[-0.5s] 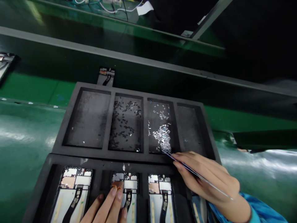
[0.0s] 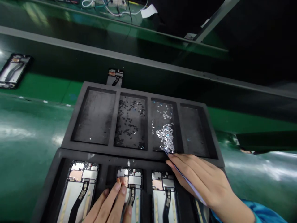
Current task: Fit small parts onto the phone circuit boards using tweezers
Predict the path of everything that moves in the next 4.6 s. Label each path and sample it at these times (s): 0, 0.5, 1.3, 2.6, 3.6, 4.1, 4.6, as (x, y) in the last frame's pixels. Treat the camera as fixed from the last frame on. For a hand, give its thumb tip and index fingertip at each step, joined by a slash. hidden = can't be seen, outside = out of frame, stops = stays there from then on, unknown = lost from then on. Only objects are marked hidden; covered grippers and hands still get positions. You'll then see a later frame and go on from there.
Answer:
purple tweezers: (185, 178) (143, 173) (66, 166) hidden (185, 121) (184, 122) (187, 123)
open phone assembly with black ribbon cable: (115, 79) (115, 79) (115, 79) (131, 79) (135, 174) (137, 171) (136, 168)

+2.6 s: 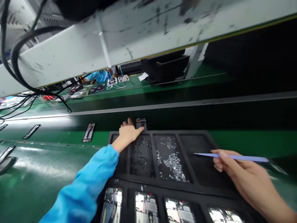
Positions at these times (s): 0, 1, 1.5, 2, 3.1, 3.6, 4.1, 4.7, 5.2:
purple tweezers: hidden (185, 155) (189, 155) (191, 156) (190, 159) (198, 157) (232, 207) (174, 193) (176, 195)
open phone assembly with black ribbon cable: (141, 125) (162, 214) (164, 212) (163, 209) (160, 208) (164, 217) outside outside outside
left hand: (140, 129)/(133, 123) (170, 212)/(153, 178) (157, 207)/(163, 190) (150, 199)/(161, 187) (147, 197)/(159, 186) outside/(163, 189) outside/(168, 209) outside outside

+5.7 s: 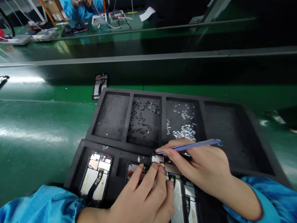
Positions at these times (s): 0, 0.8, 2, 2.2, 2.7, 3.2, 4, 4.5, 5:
purple tweezers: (189, 147) (176, 133) (172, 132) (170, 131) (218, 148) (199, 154) (196, 152) (226, 138) (207, 133)
open phone assembly with black ribbon cable: (170, 187) (167, 180) (167, 174) (167, 176) (169, 184) (183, 198) (189, 197) (194, 197) (208, 204)
left hand: (167, 202)/(169, 184) (161, 186)/(167, 179) (165, 184)/(162, 177) (160, 184)/(157, 180) (170, 203)/(157, 162) (167, 193)/(157, 158) (164, 189)/(156, 157) (159, 183)/(157, 155) (157, 180)/(157, 155)
right hand: (166, 145)/(163, 150) (161, 133)/(157, 132) (159, 131)/(154, 130) (159, 130)/(152, 129) (190, 141)/(186, 143) (179, 147)/(184, 155) (180, 146)/(184, 153) (199, 133)/(208, 139) (192, 129)/(197, 133)

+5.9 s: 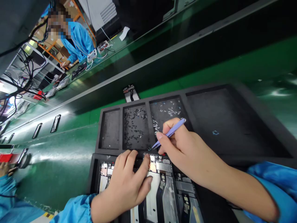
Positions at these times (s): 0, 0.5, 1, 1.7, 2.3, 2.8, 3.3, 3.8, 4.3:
purple tweezers: (169, 134) (168, 132) (176, 122) hidden hidden (208, 111) (195, 158) (191, 167) (190, 168)
open phone assembly with black ribbon cable: (161, 188) (159, 190) (160, 195) hidden hidden (111, 94) stops
open phone assembly with black ribbon cable: (131, 95) (131, 95) (131, 95) (131, 95) (151, 149) (175, 215) outside outside (159, 217)
left hand: (147, 176)/(147, 157) (146, 174)/(147, 157) (167, 213)/(137, 183) unknown
right hand: (159, 133)/(163, 137) (158, 131)/(163, 134) (166, 118)/(173, 120) unknown

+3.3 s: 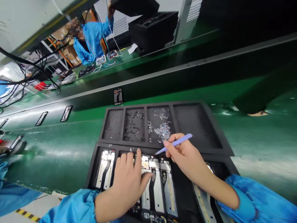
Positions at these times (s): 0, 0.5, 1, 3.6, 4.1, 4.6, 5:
purple tweezers: (174, 144) (171, 150) (170, 151) (169, 123) (166, 121) stops
open phone assembly with black ribbon cable: (151, 186) (155, 192) (155, 191) hidden (156, 182) (156, 180) (156, 178)
left hand: (148, 172)/(138, 151) (149, 163)/(150, 154) (156, 162)/(150, 157) unknown
right hand: (164, 141)/(170, 143) (158, 146)/(167, 151) (158, 147)/(167, 154) (158, 124)/(162, 132) (155, 123)/(160, 130) (154, 122)/(160, 128) (153, 122)/(160, 127)

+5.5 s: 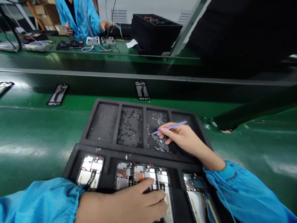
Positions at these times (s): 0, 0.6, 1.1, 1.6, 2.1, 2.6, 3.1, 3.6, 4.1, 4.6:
purple tweezers: (169, 128) (175, 141) (181, 156) (174, 157) (177, 131) (175, 130) (168, 124) (180, 151) (163, 158) (167, 159)
open phone assembly with black ribbon cable: (146, 189) (146, 190) (146, 190) (149, 188) (146, 189) (147, 190) (147, 191) (149, 193) stops

